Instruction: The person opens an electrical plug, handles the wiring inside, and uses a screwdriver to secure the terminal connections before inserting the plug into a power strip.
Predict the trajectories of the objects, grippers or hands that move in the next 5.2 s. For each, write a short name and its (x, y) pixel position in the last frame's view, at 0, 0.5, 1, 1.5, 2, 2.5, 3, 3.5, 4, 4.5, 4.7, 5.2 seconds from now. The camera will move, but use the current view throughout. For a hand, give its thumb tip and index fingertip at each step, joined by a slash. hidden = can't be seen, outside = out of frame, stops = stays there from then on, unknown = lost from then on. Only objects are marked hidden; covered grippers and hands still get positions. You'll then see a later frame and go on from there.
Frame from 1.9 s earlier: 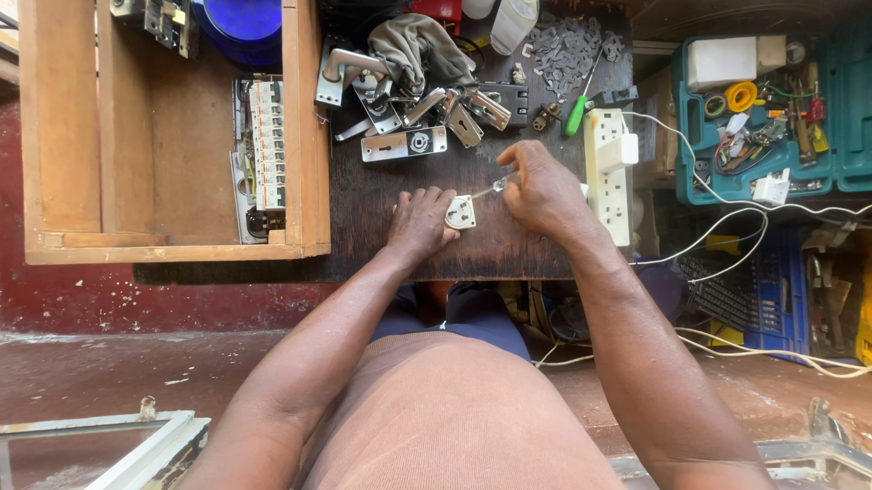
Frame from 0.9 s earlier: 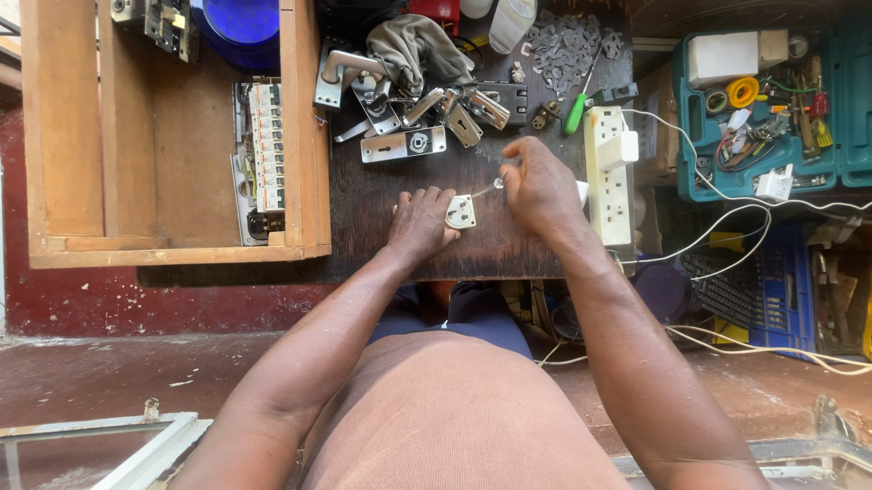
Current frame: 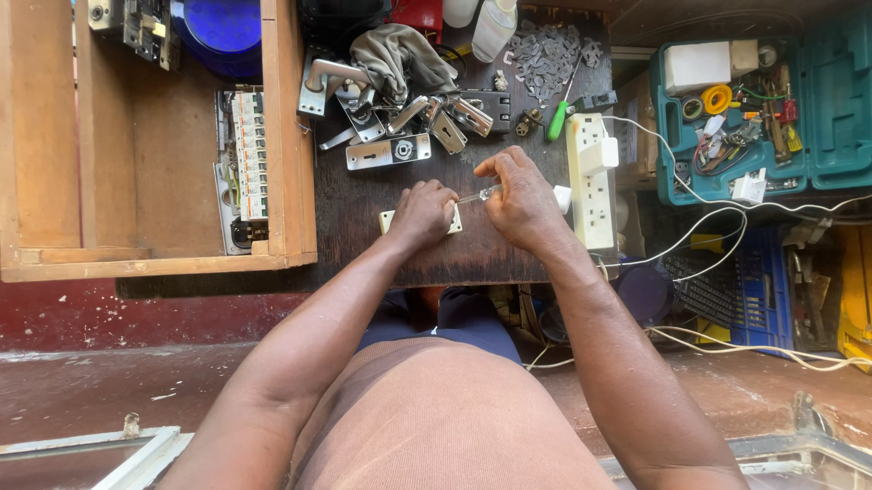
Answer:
clear-handled tester screwdriver: (486, 193) (485, 189) (487, 193) (483, 193) (493, 196) (526, 212) (510, 216) (504, 217) (504, 219) (509, 214) (511, 210) (490, 215)
left hand: (449, 202)/(456, 203) (459, 207)/(453, 205) (460, 240)/(454, 200) (458, 239)/(453, 201) (454, 214)/(452, 200) (446, 198)/(445, 204) (449, 190)/(435, 189) (448, 200)/(434, 194) (444, 192)/(439, 193) (448, 188)/(448, 191) (423, 185)/(432, 171) (443, 240)/(436, 194)
right hand: (500, 190)/(484, 172) (489, 174)/(501, 159) (480, 193)/(496, 167) (487, 187)/(499, 178) (508, 198)/(517, 179) (530, 213)/(546, 202) (510, 214)/(522, 212) (501, 216)/(513, 212) (504, 214)/(516, 210) (510, 210)/(523, 202) (519, 208)/(536, 192) (498, 206)/(513, 200)

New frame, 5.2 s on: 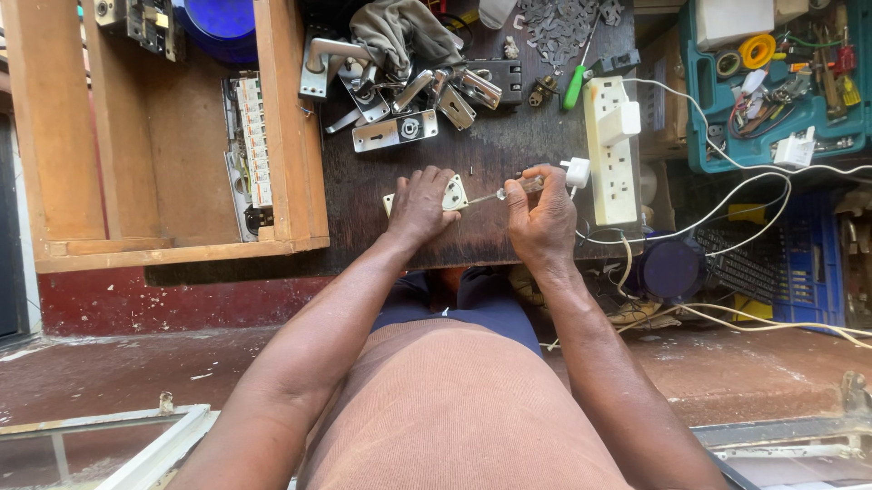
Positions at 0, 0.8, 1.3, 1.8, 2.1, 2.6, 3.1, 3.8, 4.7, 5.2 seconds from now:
clear-handled tester screwdriver: (503, 193) (484, 194) (485, 193) (484, 192) (471, 195) (481, 197) (487, 205) (467, 195) (473, 196) (467, 191)
right hand: (511, 184)/(527, 176) (498, 185)/(514, 178) (496, 180)/(517, 176) (495, 179)/(517, 177) (483, 190)/(495, 186) (495, 187)/(512, 193) (509, 198)/(519, 194) (500, 193)/(522, 207) (513, 183)/(518, 212) (506, 194)/(538, 206)

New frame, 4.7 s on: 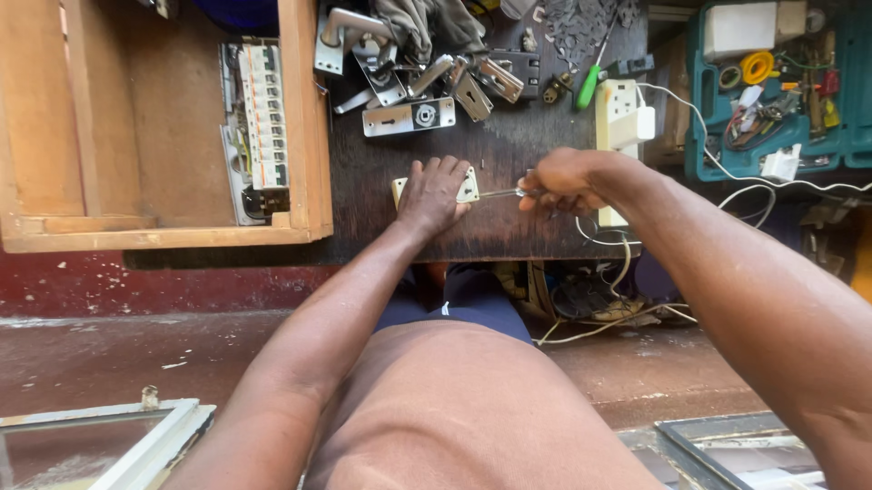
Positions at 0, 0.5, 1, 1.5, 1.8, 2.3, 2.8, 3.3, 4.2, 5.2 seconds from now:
clear-handled tester screwdriver: (518, 192) (510, 186) (546, 184) (519, 158) (523, 141) stops
cream rectangular plug-in socket unit: (436, 189) (438, 185) (444, 181) (445, 171) (449, 161) stops
black power adapter: (556, 166) (556, 166) (556, 166) (556, 166) (556, 166) (534, 169) (540, 173) (637, 156) (624, 166) (631, 159)
left hand: (470, 211)/(466, 163) (471, 209)/(467, 162) (471, 208)/(469, 146) (469, 211)/(466, 150) (479, 200)/(473, 151) (495, 185)/(505, 159) (509, 178)/(521, 161) (538, 166)/(555, 152) (592, 152)/(575, 156) (587, 179)/(582, 170)
right hand: (528, 179)/(530, 208) (518, 189)/(549, 203) (526, 221)/(529, 221) (498, 193)/(514, 193) (564, 190)/(562, 167) (524, 204)/(533, 151) (518, 207)/(539, 155) (613, 189)/(648, 149) (614, 199)/(634, 154) (632, 187)/(631, 151)

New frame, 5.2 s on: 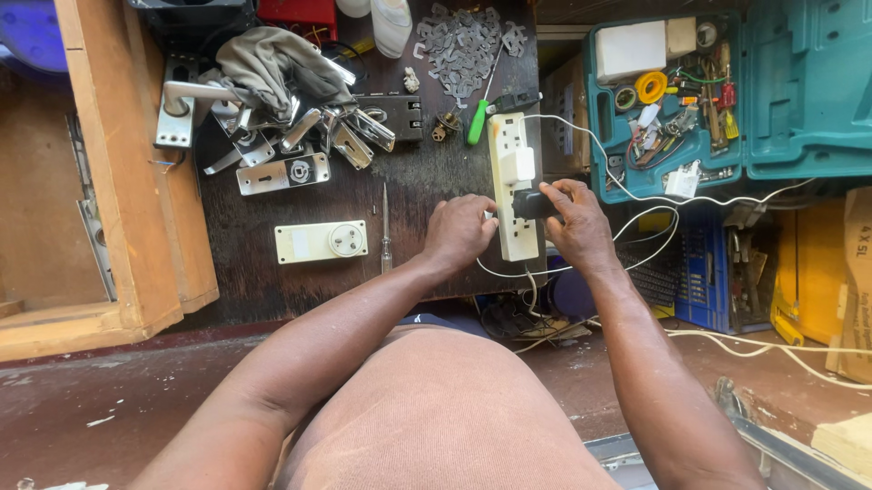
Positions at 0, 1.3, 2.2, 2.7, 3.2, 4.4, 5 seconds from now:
clear-handled tester screwdriver: (386, 234) (386, 234) (386, 234) (386, 234) hidden (384, 232) (376, 256)
cream rectangular plug-in socket unit: (322, 241) (322, 241) (322, 241) (322, 241) (322, 241) (341, 242) (330, 253)
left hand: (496, 222)/(493, 211) (510, 232)/(531, 204) (511, 221)/(527, 206) (464, 228)/(470, 212) (343, 202)/(351, 176) (379, 230)/(343, 194) (369, 241)/(342, 199)
right hand: (548, 222)/(542, 187) (548, 216)/(545, 186) (546, 215)/(540, 185) (553, 188)/(550, 167) (511, 186)/(511, 172) (423, 232)/(427, 225) (411, 246)/(415, 242)

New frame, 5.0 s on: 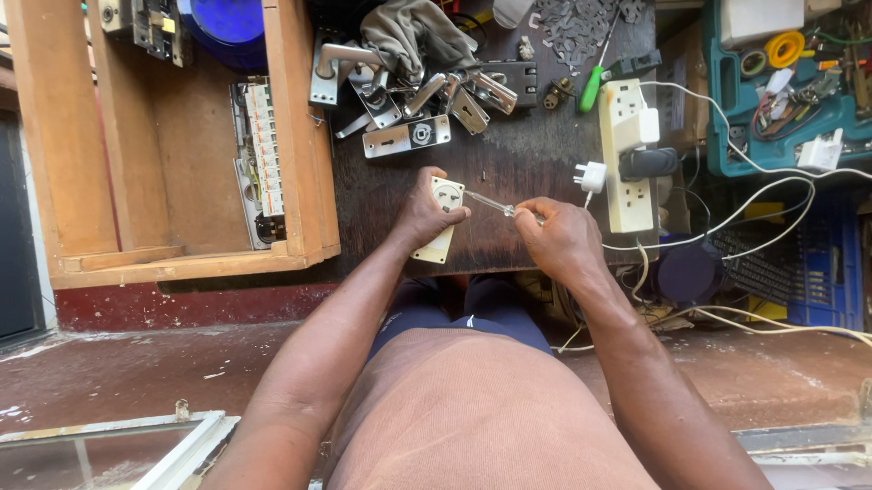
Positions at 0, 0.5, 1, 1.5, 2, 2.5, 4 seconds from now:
clear-handled tester screwdriver: (504, 208) (506, 210) (503, 207) (508, 207) (497, 200) (492, 190) (505, 193)
left hand: (469, 215)/(444, 175) (466, 215)/(442, 176) (464, 215)/(441, 176) (455, 220)/(441, 176) (450, 216)/(436, 176) stops
right hand: (521, 212)/(521, 212) (520, 215)/(517, 213) (517, 213)/(515, 213) (528, 201)/(508, 226) (502, 214)/(504, 208) (497, 192)/(499, 201) (505, 205)/(506, 190)

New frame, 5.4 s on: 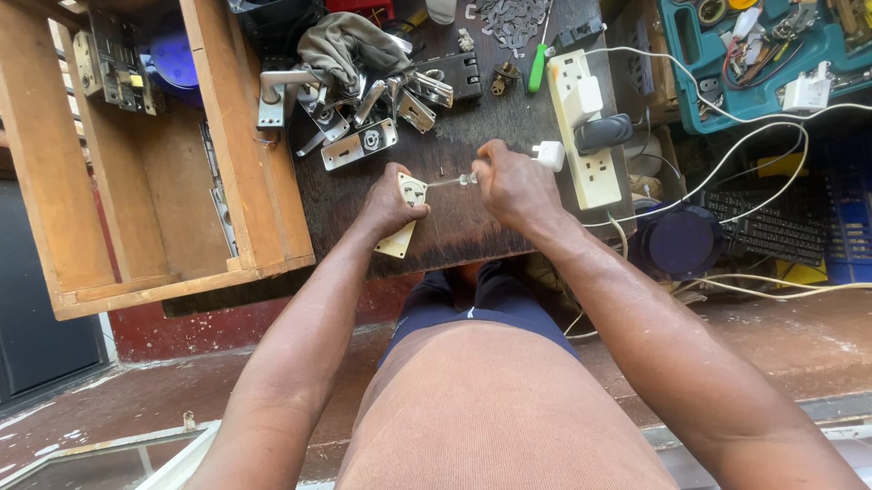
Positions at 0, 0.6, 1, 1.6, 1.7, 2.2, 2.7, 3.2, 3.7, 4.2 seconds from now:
clear-handled tester screwdriver: (463, 180) (456, 181) (455, 182) (482, 186) (477, 166) (456, 155) (458, 149) (472, 173) (482, 175) (474, 172)
cream rectangular plug-in socket unit: (403, 216) (404, 215) (404, 214) (403, 214) (405, 215) (427, 195) (428, 189) (417, 199) (418, 206) (416, 208)
left hand: (428, 213)/(407, 175) (429, 211)/(407, 173) (431, 209)/(406, 174) (431, 209)/(404, 173) (433, 209)/(406, 171) (435, 206)/(422, 161) (435, 201)/(424, 157) (439, 191)/(409, 153) (437, 190)/(422, 163) (435, 193)/(420, 165)
right hand: (482, 171)/(491, 158) (460, 172)/(471, 144) (465, 176)/(476, 149) (498, 197)/(502, 187) (475, 195)/(487, 200) (444, 183)/(447, 193) (446, 181)/(449, 187) (484, 190)/(491, 168) (504, 176)/(500, 179) (495, 171)/(494, 172)

